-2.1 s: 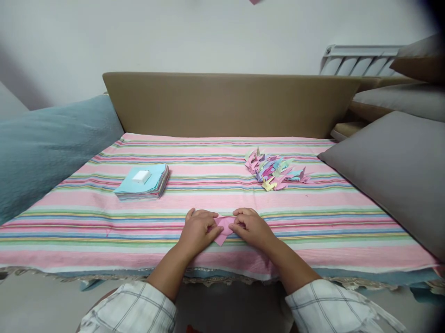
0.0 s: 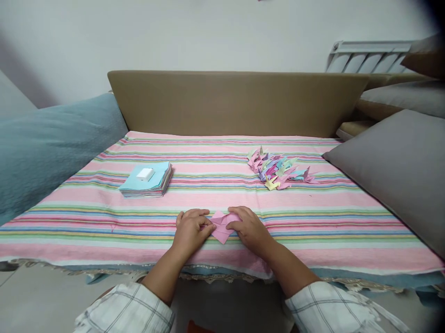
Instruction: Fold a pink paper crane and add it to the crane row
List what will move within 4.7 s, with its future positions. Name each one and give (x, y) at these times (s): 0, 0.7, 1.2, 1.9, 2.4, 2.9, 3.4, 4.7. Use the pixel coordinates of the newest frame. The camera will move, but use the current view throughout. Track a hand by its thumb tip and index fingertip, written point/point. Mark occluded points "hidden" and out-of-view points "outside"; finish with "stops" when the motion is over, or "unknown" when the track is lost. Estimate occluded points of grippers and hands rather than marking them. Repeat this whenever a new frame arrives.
left hand: (214, 226)/(214, 228) (212, 228)/(208, 232) (208, 228)/(205, 228) (212, 250)/(223, 235) (210, 246)/(214, 232) (210, 240)/(207, 243) (223, 251)/(233, 236) (225, 253)/(237, 232)
right hand: (234, 226)/(226, 229) (227, 231)/(227, 230) (227, 231)/(226, 230) (227, 231)/(227, 231) (228, 231)/(227, 231) (228, 231)/(227, 231) (238, 227)/(234, 223) (242, 224)/(244, 226)

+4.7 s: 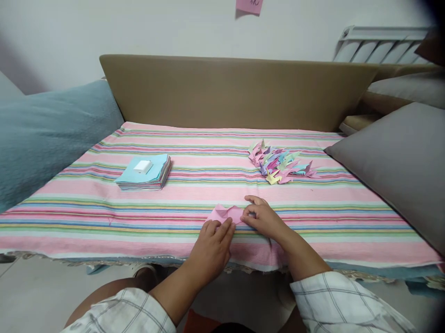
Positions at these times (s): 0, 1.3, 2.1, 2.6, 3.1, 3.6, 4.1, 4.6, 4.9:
pink folded origami paper: (227, 216) (230, 215) (229, 216) (228, 216) (223, 220) stops
left hand: (225, 246)/(237, 225) (228, 247)/(237, 225) (230, 247)/(239, 223) (226, 247)/(237, 225) (218, 218)/(217, 209) (217, 214)/(213, 216) (215, 215)/(213, 218) (211, 218)/(213, 221) (211, 218)/(214, 220)
right hand: (242, 217)/(244, 219) (241, 218)/(247, 218) (245, 217)/(248, 218) (242, 214)/(243, 210) (230, 222)/(223, 218) (230, 223)/(219, 215) (228, 225)/(218, 217) (231, 221)/(225, 218) (234, 217)/(227, 213)

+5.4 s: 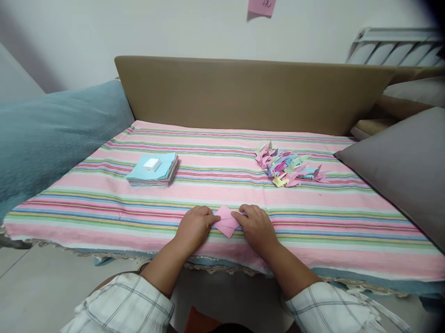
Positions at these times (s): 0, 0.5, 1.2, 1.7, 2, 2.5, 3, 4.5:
pink folded origami paper: (226, 222) (226, 222) (226, 222) (232, 217) stops
left hand: (215, 220)/(222, 218) (211, 221)/(216, 222) (209, 217)/(215, 212) (235, 242)/(236, 222) stops
right hand: (240, 218)/(233, 213) (240, 219)/(233, 214) (240, 219)/(232, 214) (245, 214)/(241, 213) (247, 215)/(243, 215) (253, 214)/(246, 214) (261, 213)/(250, 211) (248, 217)/(238, 214)

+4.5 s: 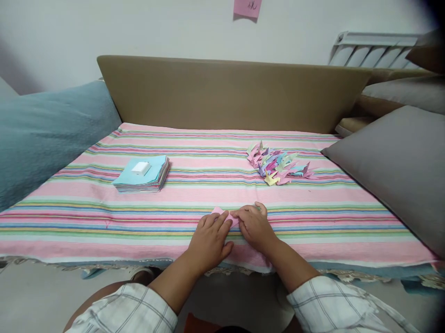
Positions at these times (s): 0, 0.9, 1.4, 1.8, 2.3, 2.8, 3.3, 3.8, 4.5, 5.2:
pink folded origami paper: (228, 218) (231, 218) (228, 218) (230, 218) (230, 218) (228, 218) (223, 221) (220, 223) (223, 218) (227, 216)
left hand: (231, 244)/(233, 223) (232, 243)/(233, 223) (231, 243)/(233, 221) (231, 243)/(233, 222) (231, 243)/(233, 222) (232, 243)/(234, 219) (219, 253)/(223, 224) (208, 235)/(211, 226) (220, 230)/(226, 227) (223, 215)/(224, 214)
right hand: (242, 218)/(232, 216) (254, 218)/(242, 208) (243, 223)/(231, 215) (250, 221)/(238, 217) (256, 220)/(245, 218) (233, 248)/(229, 220) (235, 246)/(229, 221) (234, 243)/(228, 222) (233, 238)/(228, 219) (238, 217)/(237, 204)

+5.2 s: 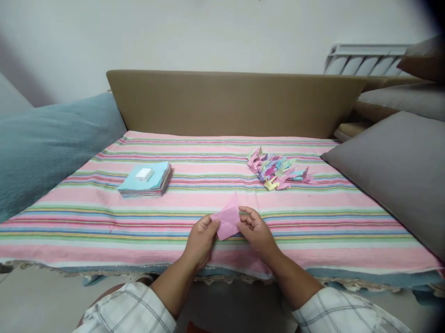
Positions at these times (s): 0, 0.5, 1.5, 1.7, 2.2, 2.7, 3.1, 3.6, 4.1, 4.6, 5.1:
pink folded origami paper: (227, 220) (237, 229) (239, 223) (240, 223) (241, 223) (240, 223) stops
left hand: (223, 219)/(224, 219) (225, 234)/(231, 224) (242, 254)/(241, 228) (240, 250)/(238, 228) (231, 239)/(234, 231) (230, 244)/(234, 234) (229, 246)/(234, 234) (230, 246)/(239, 228) (228, 246)/(238, 230) (238, 249)/(235, 233) (229, 236)/(232, 229)
right hand: (238, 222)/(237, 209) (240, 217)/(233, 214) (256, 215)/(248, 216) (258, 220)/(249, 219) (248, 224)/(247, 228) (246, 226)/(245, 229) (243, 225)/(239, 220) (244, 223)/(238, 221) (244, 225)/(239, 225) (244, 226)/(238, 220) (240, 228)/(237, 226)

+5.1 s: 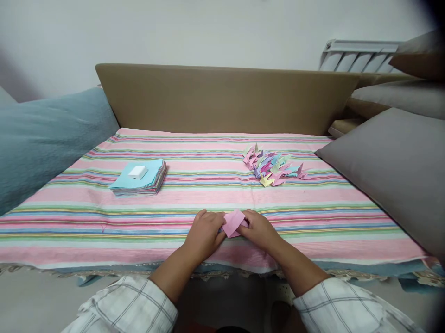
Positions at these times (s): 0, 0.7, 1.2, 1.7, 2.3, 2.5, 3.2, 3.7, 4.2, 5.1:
left hand: (224, 232)/(227, 226) (230, 246)/(228, 232) (224, 234)/(225, 233) (225, 238)/(225, 232) (232, 247)/(227, 228) (231, 231)/(225, 219) (222, 227)/(226, 215) (235, 236)/(232, 225) (230, 233)/(232, 221) (225, 221)/(224, 204)
right hand: (236, 224)/(233, 223) (232, 225)/(230, 217) (229, 226)/(228, 218) (230, 229)/(230, 220) (230, 229)/(226, 215) (230, 228)/(225, 215) (236, 218)/(230, 209) (239, 218)/(234, 215) (239, 218)/(234, 208) (230, 235)/(224, 227)

